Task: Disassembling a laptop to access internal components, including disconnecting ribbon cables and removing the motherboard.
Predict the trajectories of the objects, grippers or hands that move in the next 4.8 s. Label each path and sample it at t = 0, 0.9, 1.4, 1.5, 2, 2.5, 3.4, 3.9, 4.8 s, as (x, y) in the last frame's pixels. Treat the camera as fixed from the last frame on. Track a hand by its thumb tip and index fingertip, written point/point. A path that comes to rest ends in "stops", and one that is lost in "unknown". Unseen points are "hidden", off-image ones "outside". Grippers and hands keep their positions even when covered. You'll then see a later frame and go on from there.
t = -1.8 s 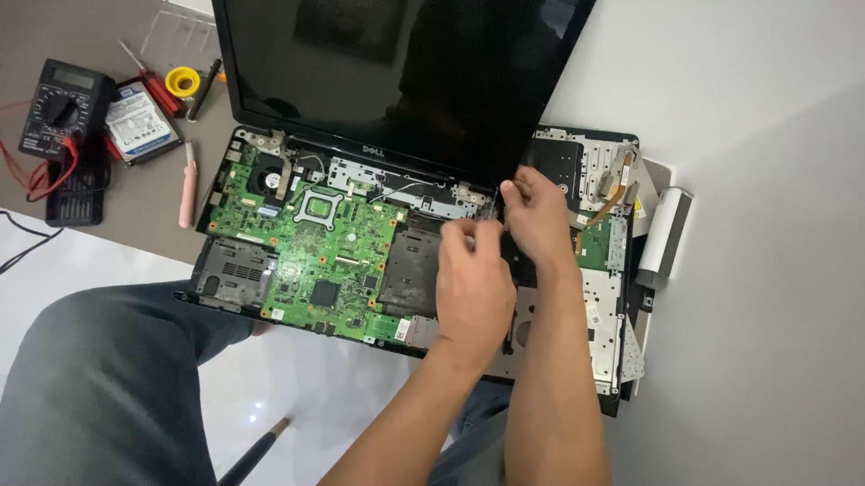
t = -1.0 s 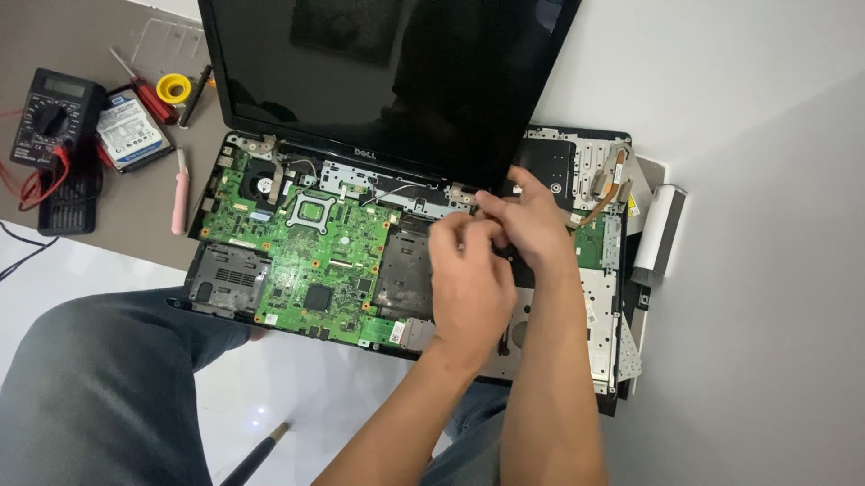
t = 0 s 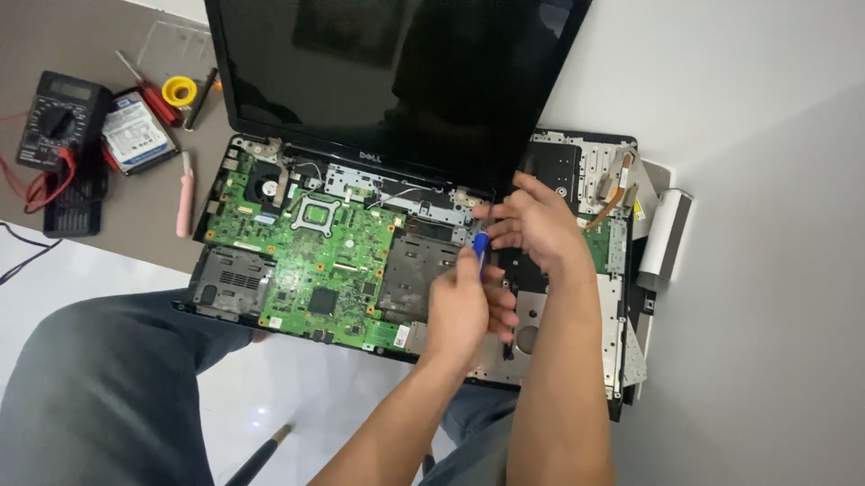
blue-handled screwdriver: (480, 246) (488, 232) (487, 233) (485, 229) (491, 245) hidden hidden (496, 239) (495, 240)
left hand: (462, 251)/(499, 282) (493, 244)/(490, 230) (491, 247)/(485, 215) (491, 256)/(494, 221) (498, 248)/(498, 216) (492, 245)/(492, 216) (510, 237)/(486, 222) (514, 255)/(491, 229) (530, 252)/(470, 261)
right hand: (509, 198)/(518, 179) (512, 187)/(510, 172) (515, 174)/(512, 176) stops

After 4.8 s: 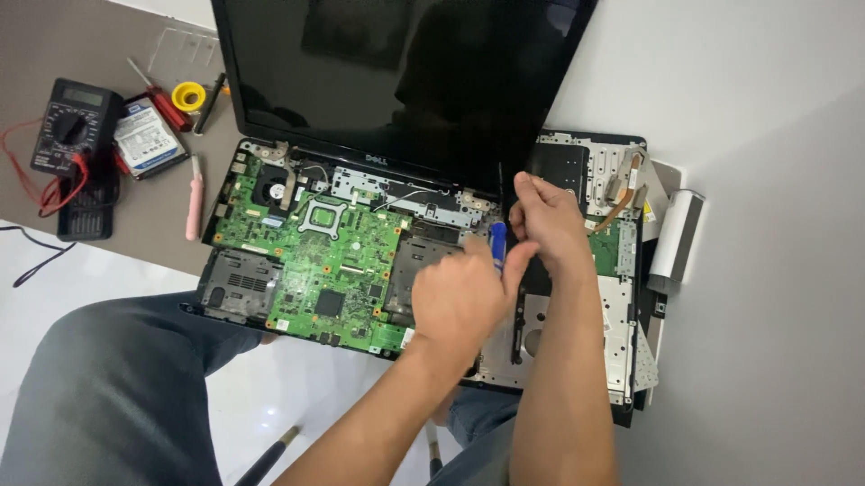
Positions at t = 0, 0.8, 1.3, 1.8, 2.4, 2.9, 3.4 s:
blue-handled screwdriver: (499, 243) (496, 236) (487, 227) (502, 228) hidden hidden hidden
left hand: (533, 254)/(475, 264) (512, 251)/(484, 271) (500, 240)/(488, 243) (516, 237)/(510, 247) (509, 226)/(490, 236) (520, 223)/(505, 225) (500, 222)/(492, 241)
right hand: (522, 176)/(513, 184) (526, 180)/(517, 188) (525, 179)/(514, 188) (523, 176)/(512, 222) (523, 182)/(511, 201) (520, 184)/(514, 190) (527, 181)/(518, 222)

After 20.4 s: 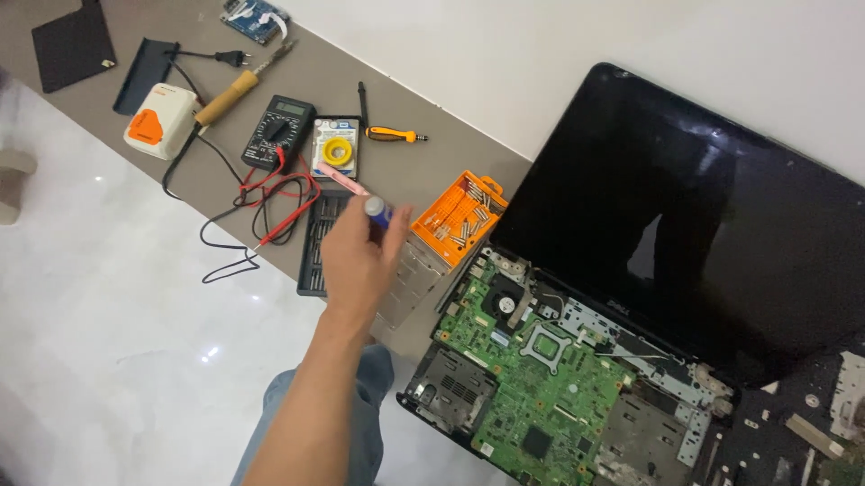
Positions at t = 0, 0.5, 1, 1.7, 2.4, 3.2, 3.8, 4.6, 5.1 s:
blue-handled screwdriver: (380, 215) (449, 244) (482, 247) (478, 246) (454, 237) (489, 247) (530, 221) (536, 268) (543, 260)
left hand: (410, 205)/(386, 219) (465, 239)/(453, 237) (503, 244)/(483, 246) (495, 239)/(475, 244) (465, 215)/(450, 241) (509, 236)/(483, 249) (544, 220)/(519, 200) (551, 242)/(543, 222) (529, 266)/(569, 229)

